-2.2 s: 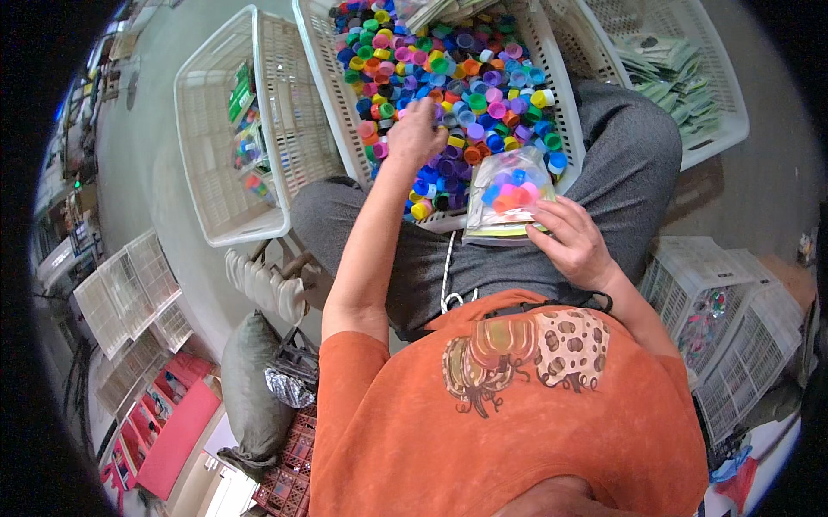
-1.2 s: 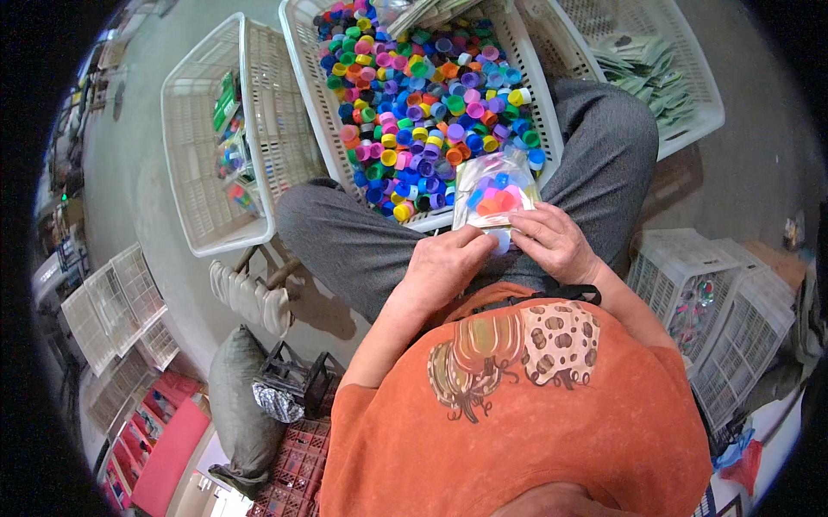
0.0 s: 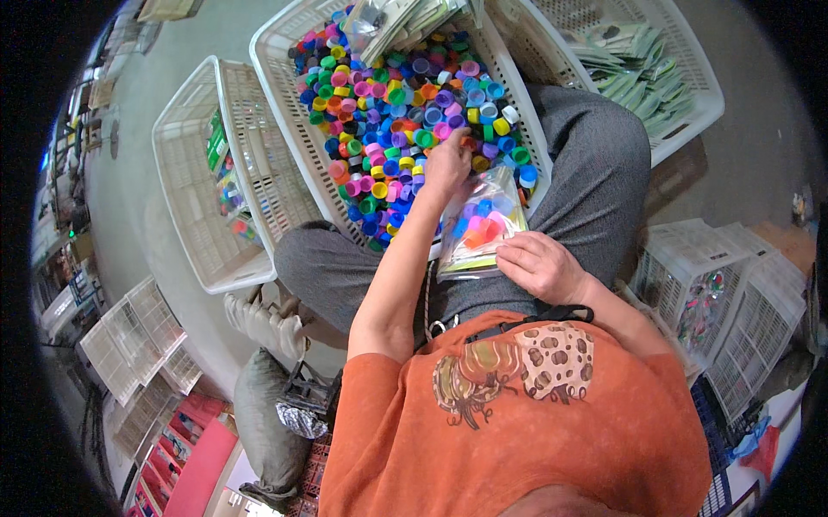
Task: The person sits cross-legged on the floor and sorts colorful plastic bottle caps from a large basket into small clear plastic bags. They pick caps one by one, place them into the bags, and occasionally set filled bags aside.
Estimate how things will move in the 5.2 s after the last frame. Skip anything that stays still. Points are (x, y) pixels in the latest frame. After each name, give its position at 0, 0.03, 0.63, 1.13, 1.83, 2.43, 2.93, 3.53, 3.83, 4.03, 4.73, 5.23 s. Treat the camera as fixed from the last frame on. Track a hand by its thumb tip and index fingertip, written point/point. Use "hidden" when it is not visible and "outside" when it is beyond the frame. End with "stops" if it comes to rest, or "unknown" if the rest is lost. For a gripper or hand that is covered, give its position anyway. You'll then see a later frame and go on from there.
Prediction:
clear plastic bag with cards and caps: (483, 225) (483, 224) (482, 221) (488, 206) (485, 216) (472, 243) (461, 250) (460, 253) (461, 253) (458, 257) (450, 250) (467, 232)
orange and green bottle caps: (466, 140) (467, 140) (450, 159) (475, 211) hidden hidden hidden hidden hidden hidden hidden hidden
left hand: (470, 148)/(470, 131) (471, 145)/(469, 131) (453, 169)/(449, 164) (477, 240)/(478, 210) (465, 270)/(468, 265) (449, 297)/(453, 288) (432, 299)/(435, 294) (428, 293)/(427, 283) (460, 275)/(453, 269) (452, 263)/(443, 265) (440, 260)/(433, 265) (465, 255)/(456, 253)
right hand: (516, 273)/(508, 261) (516, 272)/(508, 261) (518, 266)/(511, 253) (510, 239)/(503, 231) (533, 257)/(525, 245) (532, 279)/(521, 270) (511, 282)/(503, 277) (502, 274)/(499, 270) (476, 272)/(473, 264) (475, 263)/(474, 254) (468, 251)/(464, 247) (478, 246)/(475, 242)

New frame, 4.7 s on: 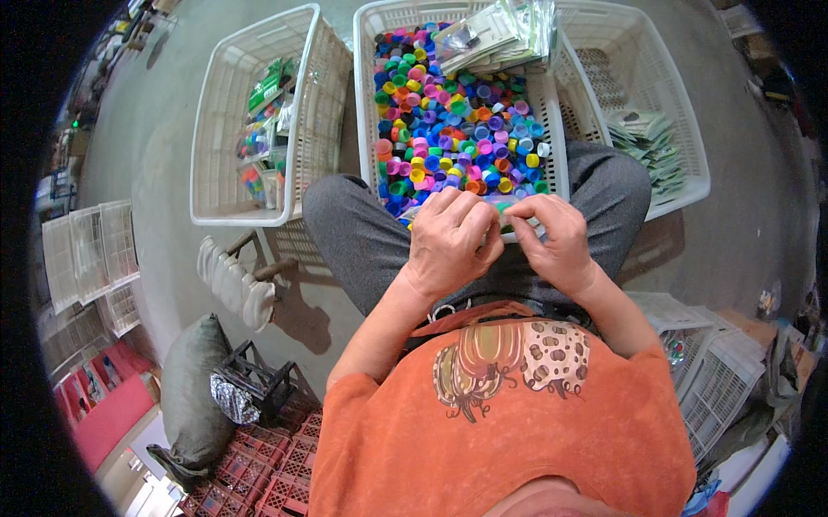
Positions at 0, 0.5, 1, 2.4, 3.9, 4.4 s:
clear plastic bag with cards and caps: (502, 212) (518, 203) (505, 215) (476, 202) stops
left hand: (487, 222)/(486, 219) (509, 224)/(505, 217) (457, 254)/(453, 250) (458, 216)/(464, 196) (459, 218)/(472, 203) (459, 218)/(481, 206)
right hand: (515, 217)/(517, 210) (524, 216)/(526, 209) (550, 183)/(548, 182) (512, 222)/(511, 196) (507, 212)/(506, 202) (497, 226)/(514, 206)

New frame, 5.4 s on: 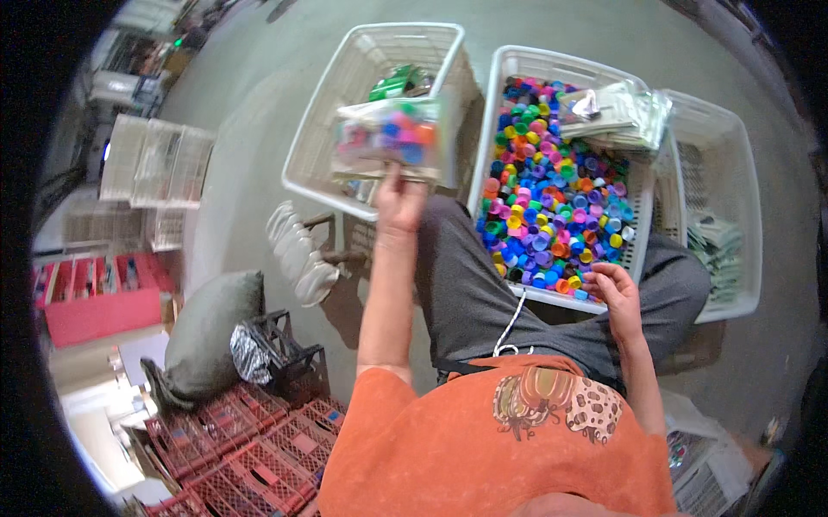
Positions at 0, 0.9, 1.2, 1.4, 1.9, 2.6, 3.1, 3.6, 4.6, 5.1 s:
clear plastic bag with cards and caps: (392, 142) (367, 175) stops
clear plastic bag with cards: hidden (595, 110) (602, 120) (598, 198) (580, 288) (582, 288) (598, 286) (596, 279) stops
left hand: (382, 163)/(389, 148) (602, 131)/(608, 107) (577, 147)/(586, 132) (578, 215)/(591, 200) (573, 317)/(579, 293) (574, 291)/(575, 286) (544, 232)/(546, 225) (529, 202)/(522, 194) (595, 273)/(606, 258) (564, 200)/(563, 189)
right hand: (596, 274)/(589, 267) (683, 276)/(685, 265) (681, 267)/(682, 257) (638, 258)/(630, 257) (582, 303)/(573, 306) (586, 328)/(583, 311) (621, 306)/(620, 293) (615, 310)/(616, 295) (601, 292)/(603, 283) (608, 304)/(610, 292)

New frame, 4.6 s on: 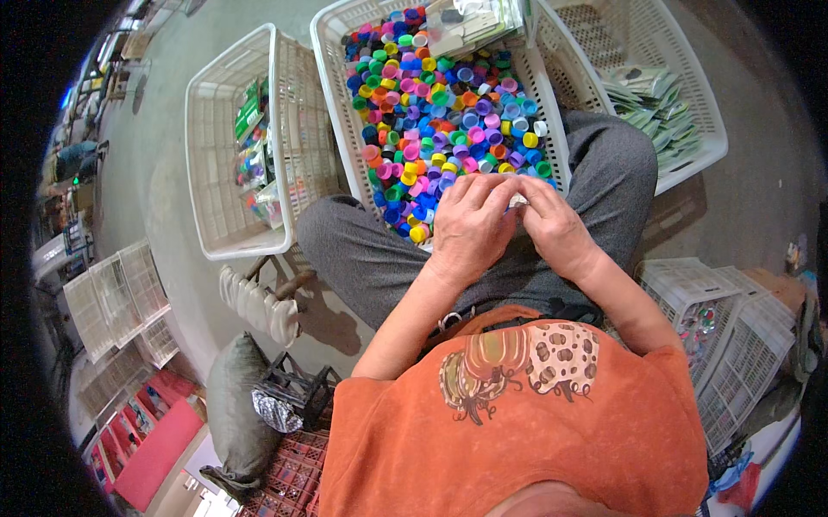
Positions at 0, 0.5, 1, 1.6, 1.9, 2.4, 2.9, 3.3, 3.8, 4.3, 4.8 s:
pale blue bottle caps: hidden (452, 112) (494, 220) (502, 206) (510, 202) (513, 196) (511, 198) (513, 195) (513, 196) (501, 197) (517, 196)
pink bottle caps: hidden hidden hidden hidden hidden (410, 141) (434, 149) (455, 157) (486, 126) (505, 227) (506, 209)
left hand: (505, 203)/(509, 182) (461, 123)/(455, 112) (483, 213)/(481, 204) (479, 221)/(476, 206) (438, 161)/(430, 146) (420, 143)/(427, 146) (476, 172)/(467, 160) (461, 143)/(463, 148) (489, 126)/(474, 128) (506, 236)/(503, 205) (409, 155)/(410, 145)
right hand: (526, 217)/(524, 205) (542, 225)/(539, 211) (530, 225)/(528, 213) (528, 239)/(524, 225) (536, 237)/(527, 222) (537, 236)/(541, 231) (538, 240)/(542, 235) (537, 239)/(540, 233) (539, 239)/(542, 233) (528, 237)/(526, 227) (537, 245)/(533, 236)

